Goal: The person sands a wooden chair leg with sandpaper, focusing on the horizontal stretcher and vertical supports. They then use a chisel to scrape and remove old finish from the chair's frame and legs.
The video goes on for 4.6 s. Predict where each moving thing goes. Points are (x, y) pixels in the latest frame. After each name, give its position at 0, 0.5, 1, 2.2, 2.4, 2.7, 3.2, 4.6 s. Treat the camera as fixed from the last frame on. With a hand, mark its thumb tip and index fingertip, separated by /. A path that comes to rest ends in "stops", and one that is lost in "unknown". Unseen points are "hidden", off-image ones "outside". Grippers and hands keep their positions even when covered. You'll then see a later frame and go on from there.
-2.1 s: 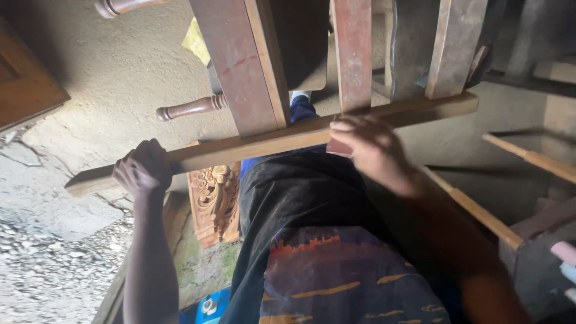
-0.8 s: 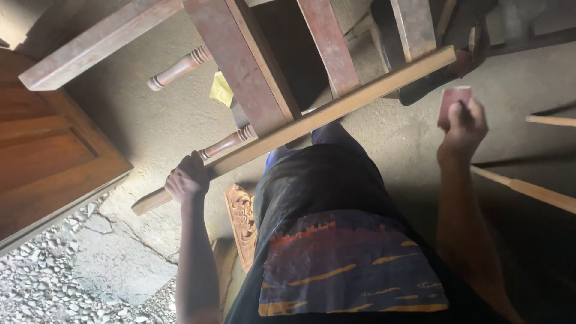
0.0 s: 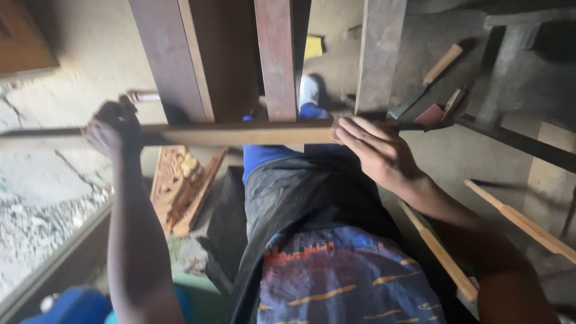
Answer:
wooden chair: (193, 59) (195, 69) (195, 73) (194, 74) (191, 67) stops
folded reddish sandpaper: (340, 131) (390, 120) (345, 122) (360, 119) (413, 118) (390, 122) (388, 118) (354, 125)
right hand: (340, 135)/(336, 129) (394, 124)/(390, 120) (353, 129)/(344, 122) (367, 126)/(356, 122) (418, 121)/(417, 120) (387, 127)/(389, 121) (413, 118)/(391, 118) (363, 131)/(355, 126)

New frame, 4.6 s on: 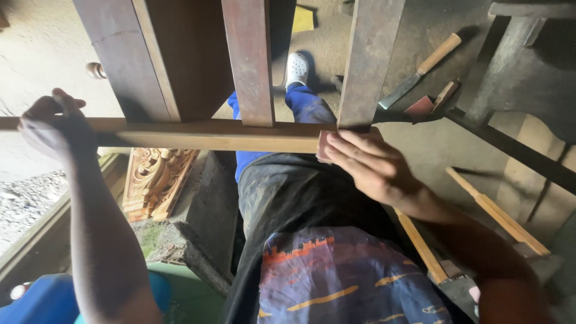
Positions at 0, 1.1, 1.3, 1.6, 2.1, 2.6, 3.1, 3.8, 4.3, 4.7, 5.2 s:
wooden chair: (151, 56) (155, 60) (154, 57) (153, 58) (158, 59) (148, 48) (95, 66) (138, 50) (113, 77) (115, 94) (124, 77)
folded reddish sandpaper: (327, 146) (382, 147) (343, 150) (342, 148) (310, 158) (323, 149) (247, 156) (350, 162) (308, 175) (281, 170) (186, 153)
left hand: (50, 93)/(79, 100) (52, 98)/(81, 101) (50, 97)/(80, 102) (51, 100)/(82, 104) (52, 97)/(76, 110) (40, 92)/(74, 105) (24, 109)/(40, 127) (46, 98)/(61, 115) (29, 115)/(46, 125) (28, 116)/(49, 128) (39, 104)/(50, 122)
right hand: (337, 152)/(328, 148) (389, 156)/(385, 153) (354, 154)/(341, 152) (356, 158)/(338, 150) (320, 166)/(311, 162) (339, 152)/(327, 152) (255, 161)/(245, 157) (358, 170)/(343, 162) (322, 180)/(309, 175) (284, 173)/(283, 171) (209, 159)/(206, 159)

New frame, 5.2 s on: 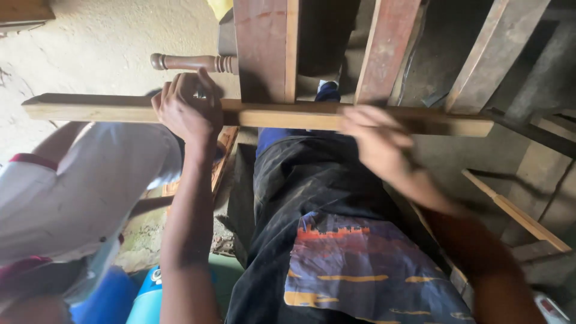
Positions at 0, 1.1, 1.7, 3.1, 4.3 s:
wooden chair: (281, 50) (280, 39) (281, 43) (282, 24) (280, 29)
folded reddish sandpaper: (348, 120) (407, 115) (296, 112) (370, 106) (372, 99)
left hand: (203, 71)/(203, 90) (199, 66)/(206, 82) (203, 67)/(205, 83) (206, 59)/(208, 78) (203, 55)/(206, 74)
right hand: (375, 125)/(370, 125) (422, 118)/(410, 118) (300, 119)/(294, 115) (371, 115)/(367, 109) (381, 104)/(375, 106)

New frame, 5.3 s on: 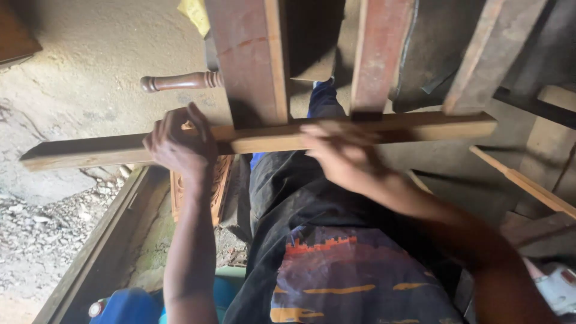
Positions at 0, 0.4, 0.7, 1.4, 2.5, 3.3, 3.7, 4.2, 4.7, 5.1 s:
wooden chair: (263, 59) (261, 64) (258, 72) (257, 70) (241, 67) (238, 65) (240, 69) (244, 63) stops
folded reddish sandpaper: (311, 140) (433, 141) (317, 156) (403, 155) (217, 167) (195, 172) (191, 174) (200, 179) (287, 160) (248, 165)
left hand: (187, 103)/(195, 121) (183, 112)/(194, 126) (167, 128)/(173, 139) (139, 134)/(154, 148) (162, 149)/(152, 146) (154, 149)/(148, 146) (159, 153)/(149, 146) (159, 153)/(155, 145) stops
right hand: (310, 146)/(304, 137) (451, 149)/(426, 146) (327, 161)/(317, 162) (423, 159)/(408, 157) (218, 156)/(201, 154) (201, 159)/(181, 161) (204, 163)/(173, 162) (211, 170)/(184, 168) (291, 159)/(280, 160) (256, 160)/(246, 160)

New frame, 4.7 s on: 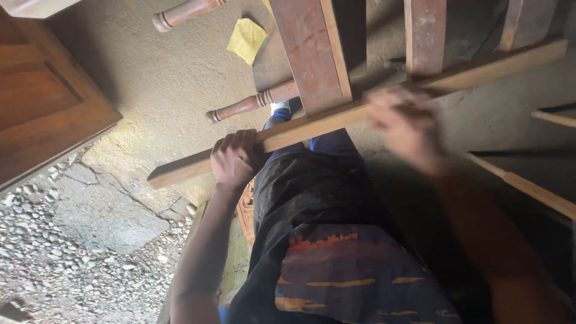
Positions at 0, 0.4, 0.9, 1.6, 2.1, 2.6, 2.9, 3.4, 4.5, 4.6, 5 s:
wooden chair: (317, 50) (318, 50) (317, 55) (329, 46) (322, 17) (367, 19) (374, 23) (401, 29) (348, 43) (342, 42) (334, 49)
folded reddish sandpaper: (376, 112) (342, 125) (346, 128) (405, 111) (451, 91) (453, 111) (540, 88) outside (401, 156) (473, 135) (371, 143)
left hand: (256, 141)/(255, 136) (255, 142)/(255, 136) (257, 139)/(253, 141) (264, 144)/(257, 138) (298, 145)/(289, 129) (390, 135)/(388, 117) (393, 131)/(391, 111) (414, 132)/(410, 115) (325, 141)/(306, 128) (301, 150)/(289, 143) (276, 167)/(254, 145)
right hand: (379, 113)/(371, 113) (348, 120)/(340, 120) (348, 126)/(342, 118) (395, 110)/(391, 108) (452, 110)/(442, 91) (447, 114)/(444, 100) (536, 91)/(539, 83) outside (403, 149)/(394, 154) (473, 127)/(468, 130) (369, 132)/(353, 133)

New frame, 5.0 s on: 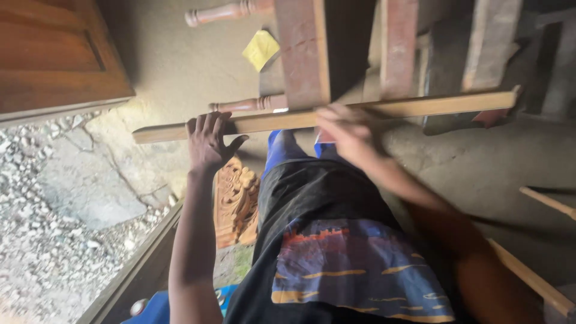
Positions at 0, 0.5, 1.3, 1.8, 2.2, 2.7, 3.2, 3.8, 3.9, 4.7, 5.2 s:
wooden chair: (313, 50) (302, 57) (265, 49) (255, 54) (291, 57) (297, 51) (222, 70) (165, 88) (166, 84) (158, 78) (182, 60)
folded reddish sandpaper: (326, 130) (227, 120) (253, 126) (167, 151) (171, 159) (390, 148) (127, 168) (185, 136) (128, 146) (138, 143) (103, 148)
left hand: (245, 142)/(229, 116) (186, 134)/(152, 116) (164, 146)/(129, 130) (162, 147)/(132, 132) (168, 142)/(141, 134) (169, 146)/(147, 139) (154, 156)/(131, 141) (139, 156)/(123, 136) (138, 155)/(128, 141) (134, 154)/(122, 135) (132, 152)/(127, 150)
right hand: (327, 121)/(310, 115) (232, 111)/(219, 112) (255, 119)/(253, 119) (172, 152)/(160, 148) (180, 159)/(157, 155) (393, 148)/(392, 140) (129, 164)/(117, 161) (182, 143)/(187, 132) (128, 151)/(130, 139) (136, 139)/(145, 136) (104, 148)/(108, 143)

